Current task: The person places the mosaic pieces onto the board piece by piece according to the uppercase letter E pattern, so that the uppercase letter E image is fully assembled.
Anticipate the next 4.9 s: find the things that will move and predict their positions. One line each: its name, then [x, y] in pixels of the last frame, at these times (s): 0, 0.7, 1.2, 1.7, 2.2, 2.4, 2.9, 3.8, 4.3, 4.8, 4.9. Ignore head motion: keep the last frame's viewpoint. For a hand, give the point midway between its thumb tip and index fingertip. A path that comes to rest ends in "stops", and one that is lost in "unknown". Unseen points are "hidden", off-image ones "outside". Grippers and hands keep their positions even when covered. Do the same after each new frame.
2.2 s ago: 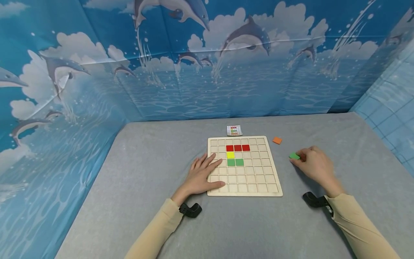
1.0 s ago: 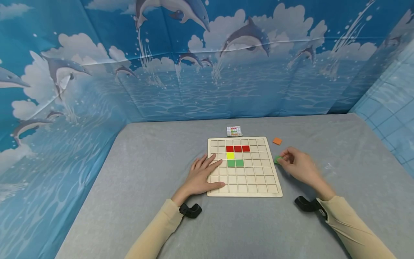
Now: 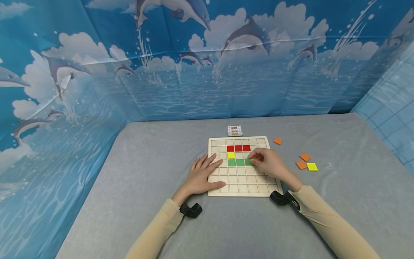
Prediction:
yellow square tile: [312, 167] [312, 167] [312, 167] [312, 167] [312, 167] [312, 167] [312, 168] [304, 172] [268, 171] [239, 172] [237, 172]
right hand: [256, 161] [257, 160] [258, 162] [263, 169] [294, 168] [305, 168] [317, 169] [309, 174] [275, 173] [246, 171] [245, 171]

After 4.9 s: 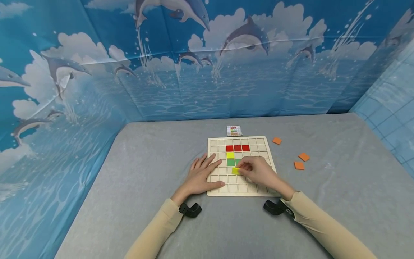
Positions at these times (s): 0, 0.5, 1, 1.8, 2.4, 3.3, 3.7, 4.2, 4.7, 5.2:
orange square tile: [299, 165] [299, 165] [299, 165] [299, 165] [299, 165] [294, 169] [293, 169] [277, 165] [244, 173] [233, 178]
right hand: [244, 171] [239, 169] [240, 170] [249, 174] [290, 163] [298, 170] [296, 170] [281, 168] [251, 175] [240, 178]

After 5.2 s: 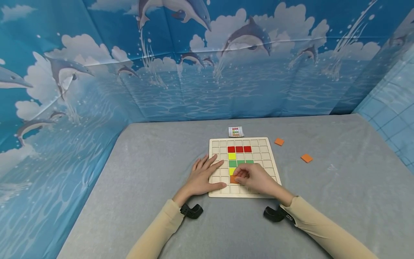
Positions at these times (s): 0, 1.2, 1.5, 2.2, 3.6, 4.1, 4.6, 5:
orange square tile: [307, 158] [307, 158] [307, 158] [305, 158] [296, 165] [268, 171] [246, 179] [244, 180]
right hand: [241, 179] [245, 178] [258, 171] [305, 153] [299, 167] [273, 174] [252, 179] [250, 179]

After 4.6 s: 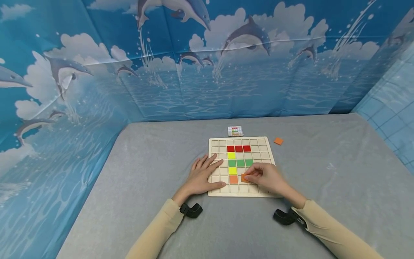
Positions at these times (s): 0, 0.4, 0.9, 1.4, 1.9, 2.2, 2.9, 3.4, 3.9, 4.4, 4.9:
orange square tile: [279, 141] [279, 141] [279, 141] [279, 141] [279, 141] [278, 142] [282, 149] [285, 151] [271, 159] [256, 175] [252, 179]
right hand: [251, 178] [249, 179] [250, 179] [251, 179] [272, 148] [281, 141] [286, 149] [289, 152] [278, 157] [262, 174] [258, 178]

